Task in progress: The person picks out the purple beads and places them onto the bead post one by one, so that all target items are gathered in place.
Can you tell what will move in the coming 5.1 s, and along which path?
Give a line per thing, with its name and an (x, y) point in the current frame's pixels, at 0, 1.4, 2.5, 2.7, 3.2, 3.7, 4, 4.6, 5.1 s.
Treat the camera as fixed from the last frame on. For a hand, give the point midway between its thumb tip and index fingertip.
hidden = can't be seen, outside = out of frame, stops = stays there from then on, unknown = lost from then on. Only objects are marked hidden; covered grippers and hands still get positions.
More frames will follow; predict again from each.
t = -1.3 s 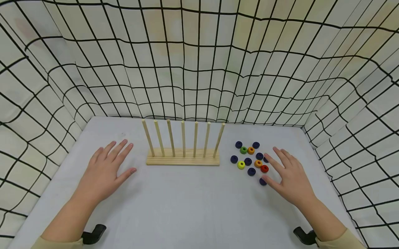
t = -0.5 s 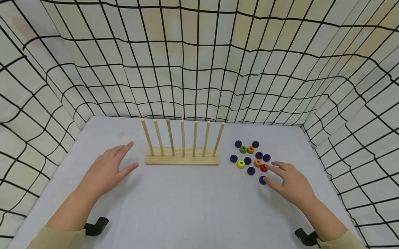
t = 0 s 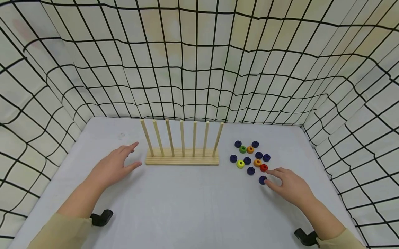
purple bead: (262, 180) (262, 180) (263, 179) (263, 180) (263, 176) (260, 172) (257, 171) (251, 162) (246, 153)
left hand: (133, 153) (141, 153) stops
right hand: (257, 177) (255, 181) (255, 180) (255, 180) (255, 177) (252, 174) (248, 172) (242, 163) (237, 154)

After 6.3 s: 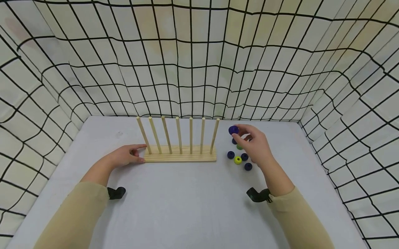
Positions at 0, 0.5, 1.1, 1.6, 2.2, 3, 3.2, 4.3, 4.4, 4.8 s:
purple bead: (233, 130) (228, 121) (223, 118) (221, 118) (218, 118) (218, 122) (217, 124) (215, 134) (215, 135) (214, 139)
right hand: (225, 131) (221, 121) (215, 119) (213, 119) (210, 119) (209, 122) (209, 123) (206, 134) (206, 135) (205, 139)

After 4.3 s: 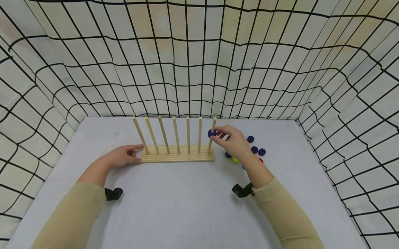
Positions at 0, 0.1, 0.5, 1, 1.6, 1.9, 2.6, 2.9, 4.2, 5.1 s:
purple bead: (213, 133) (213, 134) (211, 138) (210, 142) (209, 146) (210, 148) stops
right hand: (204, 134) (203, 135) (203, 139) (202, 142) (201, 146) (201, 148) (201, 151) (201, 151) (220, 152) (242, 164)

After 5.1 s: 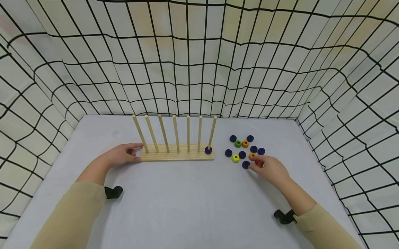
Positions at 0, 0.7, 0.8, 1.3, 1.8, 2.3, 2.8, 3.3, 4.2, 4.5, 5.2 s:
purple bead: (246, 165) (246, 165) (246, 164) (246, 163) (246, 159) (243, 155) (239, 151) (235, 146) (230, 134) (230, 130) (227, 120)
right hand: (241, 163) (238, 165) (238, 165) (238, 164) (238, 160) (235, 157) (232, 153) (227, 148) (223, 135) (223, 131) (219, 121)

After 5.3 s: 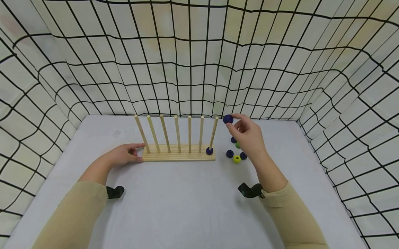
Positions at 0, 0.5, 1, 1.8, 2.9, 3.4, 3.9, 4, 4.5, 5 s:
purple bead: (228, 119) (224, 117) (220, 118) (217, 118) (216, 123) (215, 127) (214, 132) (214, 133) (212, 137) (211, 140)
right hand: (220, 120) (216, 118) (213, 119) (209, 118) (208, 123) (207, 127) (207, 132) (206, 132) (205, 136) (204, 140)

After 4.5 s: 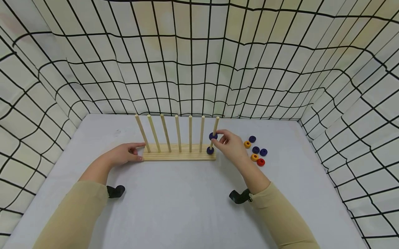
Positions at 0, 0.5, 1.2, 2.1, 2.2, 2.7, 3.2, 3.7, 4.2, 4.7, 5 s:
purple bead: (213, 136) (212, 140) (211, 147) stops
right hand: (206, 136) (205, 140) (204, 146) (205, 146) (206, 146) (214, 147) (229, 151) (238, 154) stops

